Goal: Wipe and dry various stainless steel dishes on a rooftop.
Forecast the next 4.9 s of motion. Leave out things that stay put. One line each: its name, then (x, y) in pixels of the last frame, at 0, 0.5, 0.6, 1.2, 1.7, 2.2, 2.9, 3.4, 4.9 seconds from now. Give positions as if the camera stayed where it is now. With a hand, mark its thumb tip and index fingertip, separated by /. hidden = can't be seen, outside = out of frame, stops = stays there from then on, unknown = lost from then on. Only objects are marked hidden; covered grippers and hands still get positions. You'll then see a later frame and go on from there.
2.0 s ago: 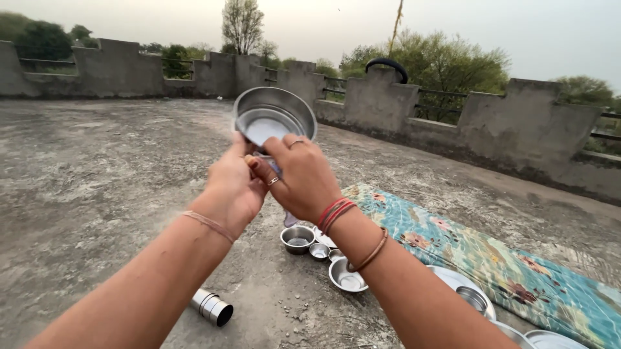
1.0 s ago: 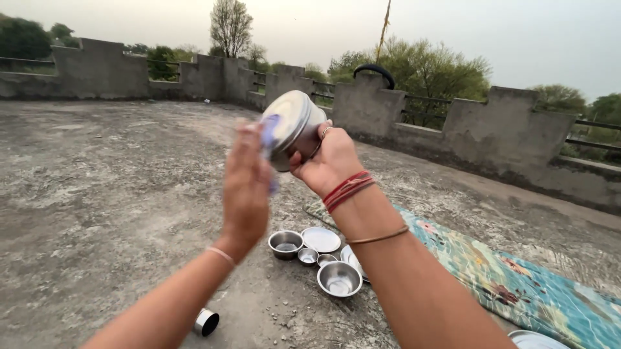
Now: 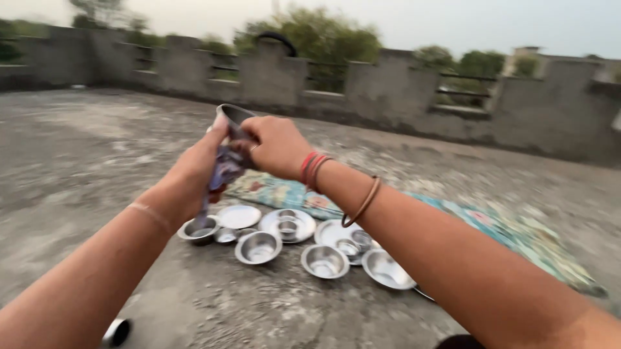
straight-sided steel bowl: (238, 128) (416, 195) (445, 213) (600, 305) outside outside outside outside hidden
purple patterned cloth: (222, 173) (404, 222) (432, 242) (581, 320) outside outside outside (566, 294) outside
left hand: (218, 117)/(229, 158) (407, 197)/(413, 206) (438, 217)/(440, 224) (597, 290)/(580, 298) outside outside outside (556, 301)/(571, 277) outside
right hand: (237, 146)/(245, 139) (427, 218)/(422, 212) (462, 240)/(456, 230) (614, 323)/(610, 318) outside outside outside (562, 305)/(577, 282) outside

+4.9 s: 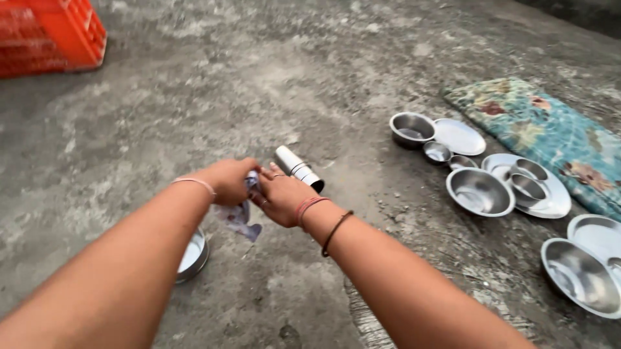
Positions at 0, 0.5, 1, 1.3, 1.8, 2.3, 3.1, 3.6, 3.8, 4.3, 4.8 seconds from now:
purple patterned cloth: (242, 208) (184, 264) (187, 262) (190, 262) (228, 212) (491, 10) outside outside outside outside outside
straight-sided steel bowl: (191, 255) (191, 255) (191, 255) (194, 242) (228, 204) (453, 57) outside outside outside outside outside
left hand: (248, 195)/(256, 170) (181, 248)/(175, 234) (179, 271)/(182, 240) (185, 272)/(188, 243) (225, 199)/(229, 193) (444, 51)/(505, 10) outside outside outside outside outside
right hand: (253, 196)/(255, 177) (193, 262)/(187, 241) (199, 260)/(209, 241) (207, 258)/(211, 239) (233, 195)/(243, 174) (530, 35)/outside outside outside outside outside outside

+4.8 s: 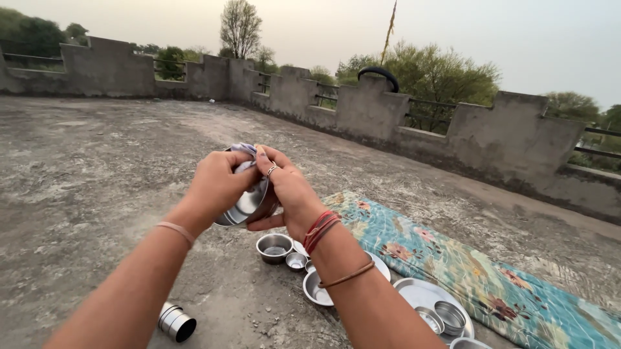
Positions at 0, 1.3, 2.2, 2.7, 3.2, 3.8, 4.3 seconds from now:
purple patterned cloth: (244, 158) (272, 186) (255, 191) (215, 156) (249, 203) (309, 166) (241, 134)
straight-sided steel bowl: (248, 192) (256, 188) (253, 191) (238, 188) (263, 188) (301, 195) (289, 175)
left hand: (256, 167)/(257, 168) (262, 189)/(276, 182) (242, 206)/(233, 207) (230, 160)/(224, 158) (236, 180)/(236, 172) (303, 174)/(294, 155) (249, 147)/(251, 151)
right hand: (260, 154)/(255, 150) (283, 162)/(272, 155) (260, 167)/(258, 155) (245, 160)/(238, 153) (280, 160)/(267, 157) (310, 154)/(290, 160) (328, 180)/(303, 186)

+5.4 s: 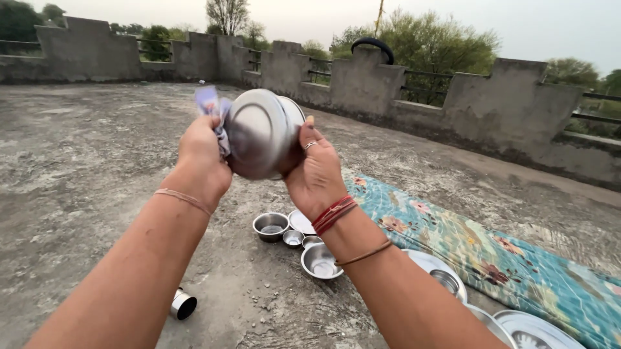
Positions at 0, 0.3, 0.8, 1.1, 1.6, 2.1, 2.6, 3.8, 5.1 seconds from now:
purple patterned cloth: (214, 114) (271, 158) (343, 128) (463, 162) (430, 123) (436, 169) (495, 97) outside outside
straight-sided steel bowl: (263, 134) (303, 123) (358, 240) (414, 219) (445, 173) (451, 112) (509, 153) hidden outside
left hand: (214, 116)/(230, 111) (263, 131)/(290, 140) (351, 140)/(329, 138) (461, 179)/(456, 159) (417, 130)/(422, 136) (436, 126)/(465, 123) (498, 103)/(494, 96) outside outside
right hand: (312, 118)/(291, 117) (301, 146)/(297, 136) (368, 174)/(369, 182) (445, 149)/(427, 159) (492, 126)/(489, 140) (459, 113)/(449, 122) (527, 123)/(520, 132) outside outside

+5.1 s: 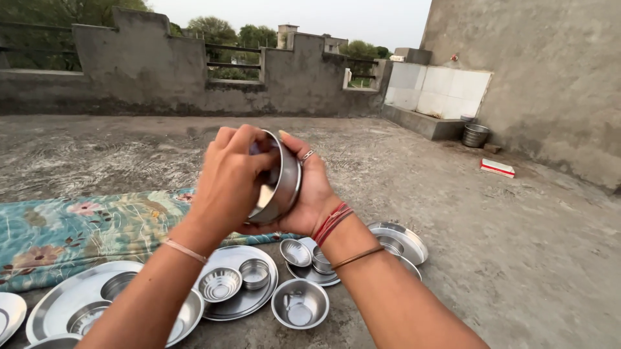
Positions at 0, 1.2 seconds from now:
purple patterned cloth: (262, 160) (346, 196)
straight-sided steel bowl: (275, 178) (365, 196)
left hand: (264, 172)/(279, 158) (358, 209)/(332, 186)
right hand: (286, 134)/(243, 150) (389, 181)/(364, 192)

